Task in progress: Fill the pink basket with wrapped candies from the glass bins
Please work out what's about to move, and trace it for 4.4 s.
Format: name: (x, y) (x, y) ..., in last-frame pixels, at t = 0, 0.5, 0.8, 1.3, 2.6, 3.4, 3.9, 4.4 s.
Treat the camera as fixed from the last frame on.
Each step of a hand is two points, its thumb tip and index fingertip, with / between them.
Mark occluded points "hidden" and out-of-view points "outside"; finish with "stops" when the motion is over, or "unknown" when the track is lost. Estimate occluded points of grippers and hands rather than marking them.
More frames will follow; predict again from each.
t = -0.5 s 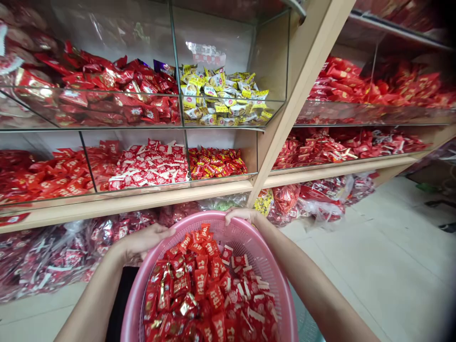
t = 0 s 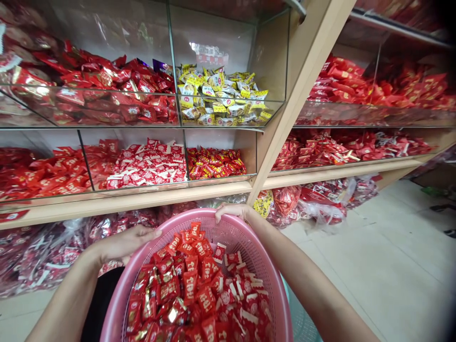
pink plastic basket: (199, 296) (189, 300) (196, 297) (195, 301) (191, 305) (196, 290) (198, 268) (202, 225)
right hand: (215, 219)/(212, 220) (213, 224)/(210, 226) (218, 229)/(211, 224) (216, 253)/(210, 253) (252, 319)/(240, 313) (243, 274)/(237, 269) (225, 163)/(223, 162) (214, 157)/(216, 154)

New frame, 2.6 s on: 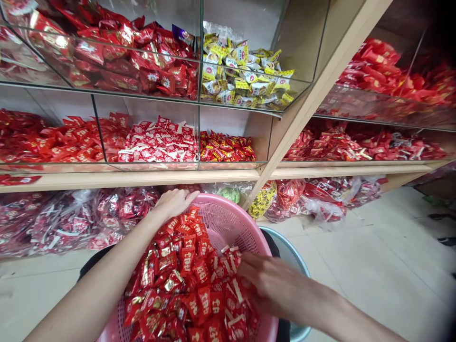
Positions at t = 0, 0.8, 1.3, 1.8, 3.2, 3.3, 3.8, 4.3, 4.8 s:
pink plastic basket: (194, 277) (200, 264) (204, 244) (208, 206) (206, 242) (204, 244) (201, 248) (198, 251) (199, 253)
handful of red-and-yellow wrapped candies: hidden hidden hidden hidden (224, 144) (220, 180) (223, 204) (224, 223) (226, 239)
left hand: (199, 193)/(188, 201) (199, 191)/(193, 201) (187, 189)/(194, 208) (192, 188)/(194, 193) (194, 189)/(200, 199) (193, 189)/(199, 200) (195, 190)/(201, 201) stops
right hand: (254, 292)/(243, 285) (251, 250)/(245, 246) (237, 147)/(234, 146) (225, 141)/(227, 138) (221, 152)/(221, 142) (222, 185)/(219, 172) (232, 230)/(221, 224) (233, 233)/(221, 225) (231, 247)/(225, 230)

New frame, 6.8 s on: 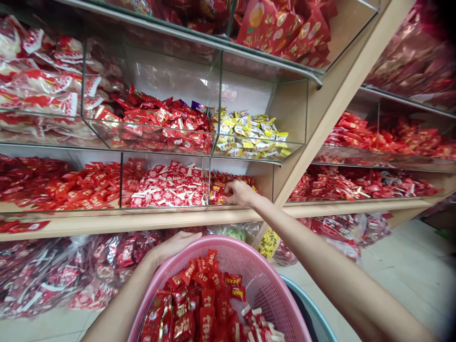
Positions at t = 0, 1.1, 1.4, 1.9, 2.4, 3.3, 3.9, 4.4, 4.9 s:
pink plastic basket: (217, 304) (217, 307) (216, 311) (214, 320) (212, 324) stops
handful of red-and-yellow wrapped candies: hidden hidden hidden (235, 209) (238, 241) (243, 287) hidden hidden hidden
right hand: (226, 201)/(226, 195) (228, 200)/(227, 193) (227, 197)/(226, 191) (234, 213)/(230, 205) (247, 304)/(238, 299) (243, 295)/(240, 282) (249, 292)/(246, 273) (244, 282)/(230, 279) (249, 292)/(239, 280)

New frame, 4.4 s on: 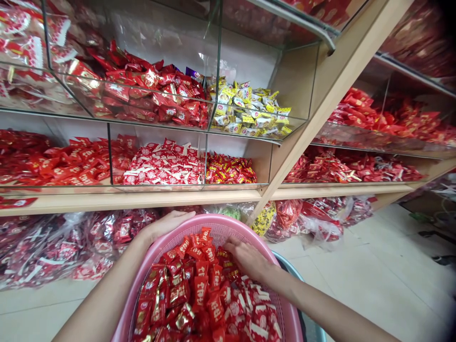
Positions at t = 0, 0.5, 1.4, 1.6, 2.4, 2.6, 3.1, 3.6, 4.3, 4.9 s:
pink plastic basket: (207, 290) (208, 291) (212, 278) (212, 274) (212, 269) (213, 269) (213, 270) (208, 283) stops
right hand: (237, 255)/(224, 253) (241, 263)/(233, 254) (247, 176)/(239, 171) (243, 180)/(236, 175) (236, 173)/(230, 169) (234, 175)/(229, 170) (233, 173)/(231, 168) (232, 224)/(237, 221) (233, 252)/(226, 251) (243, 261)/(232, 251)

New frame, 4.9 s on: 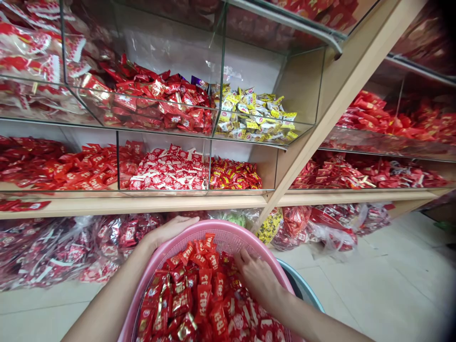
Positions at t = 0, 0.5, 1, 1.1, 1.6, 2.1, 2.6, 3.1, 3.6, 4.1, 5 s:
pink plastic basket: (209, 294) (209, 295) (209, 295) (209, 294) (213, 290) (214, 284) (214, 282) (215, 279) (215, 281) (214, 290) (210, 296)
handful of red-and-yellow wrapped candies: hidden hidden hidden hidden hidden hidden hidden hidden hidden (245, 173) (236, 278)
right hand: (248, 270)/(237, 258) (243, 272)/(230, 255) (240, 269)/(231, 257) (239, 271)/(230, 257) (235, 181)/(238, 182) (220, 183)/(228, 176) (234, 170)/(233, 165) (232, 177)/(229, 172) (231, 178)/(230, 174) (244, 182)/(245, 179) (245, 286)/(238, 278)

